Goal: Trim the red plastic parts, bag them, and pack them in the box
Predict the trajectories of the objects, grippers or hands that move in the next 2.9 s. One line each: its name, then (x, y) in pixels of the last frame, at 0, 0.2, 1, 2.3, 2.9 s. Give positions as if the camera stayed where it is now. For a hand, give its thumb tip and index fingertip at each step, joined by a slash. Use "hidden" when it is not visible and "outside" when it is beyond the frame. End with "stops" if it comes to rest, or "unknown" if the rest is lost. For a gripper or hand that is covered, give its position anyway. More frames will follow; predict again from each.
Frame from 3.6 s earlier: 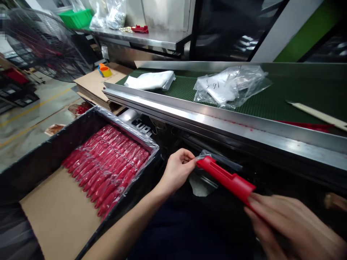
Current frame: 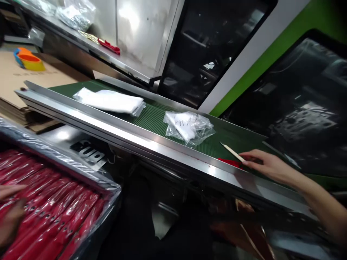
red plastic handle part: (230, 162) (230, 162) (195, 206) (185, 257) (187, 236)
right hand: (243, 157)/(240, 156) (242, 163)/(239, 164) (247, 244)/(253, 234) outside/(242, 255) outside/(222, 256)

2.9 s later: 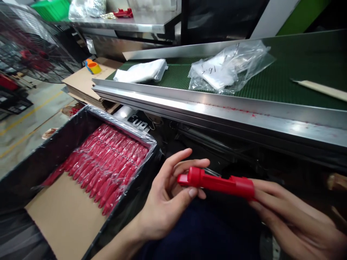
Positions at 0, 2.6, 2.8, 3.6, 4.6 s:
red plastic handle part: (217, 183) hidden (184, 168) (215, 179) (226, 179)
small clear plastic bag: hidden (228, 66) (225, 94) (199, 159) (196, 157)
right hand: (251, 209)/(241, 195) (237, 55)/(239, 53) (241, 93)/(242, 88) (218, 186)/(214, 182) (257, 225)/(240, 212)

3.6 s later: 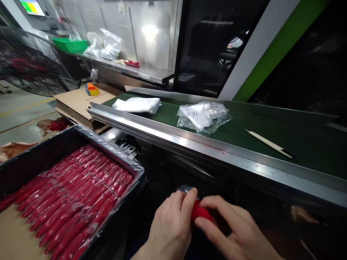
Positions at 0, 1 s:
red plastic handle part: (200, 213) (207, 215)
left hand: (188, 212)/(197, 191) (180, 188)/(180, 190)
right hand: (201, 217)/(197, 213) outside/(220, 245)

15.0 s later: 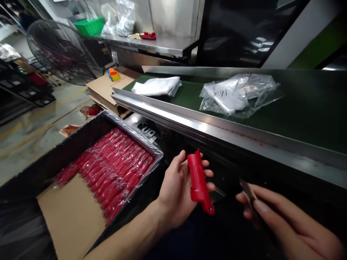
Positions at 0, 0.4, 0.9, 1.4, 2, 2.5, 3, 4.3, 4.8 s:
red plastic handle part: (200, 182) (200, 192) (204, 206) (207, 213) (206, 215) (197, 197) (197, 201) hidden hidden
cream-handled trimming knife: hidden (245, 201) (247, 191) (238, 187) (233, 189) (237, 196) (241, 202) hidden hidden
left hand: (185, 153)/(207, 158) (194, 161)/(203, 159) (204, 172)/(210, 169) (205, 179)/(217, 186) (205, 179)/(216, 188) (196, 165)/(204, 172) (212, 179)/(208, 174) unknown

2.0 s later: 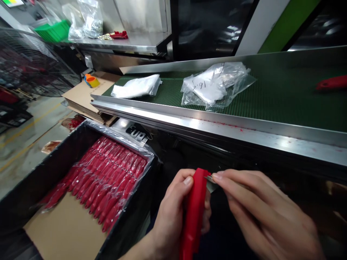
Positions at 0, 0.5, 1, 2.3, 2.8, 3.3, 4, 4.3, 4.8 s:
red plastic handle part: (195, 213) (184, 197) (182, 202) hidden hidden hidden (220, 211) (218, 213) (216, 220)
cream-handled trimming knife: (218, 182) (221, 188) (225, 194) hidden hidden (312, 209) (275, 197) (276, 197) (272, 202)
left hand: (190, 177)/(202, 184) (180, 164)/(188, 170) (194, 176)/(192, 171) unknown

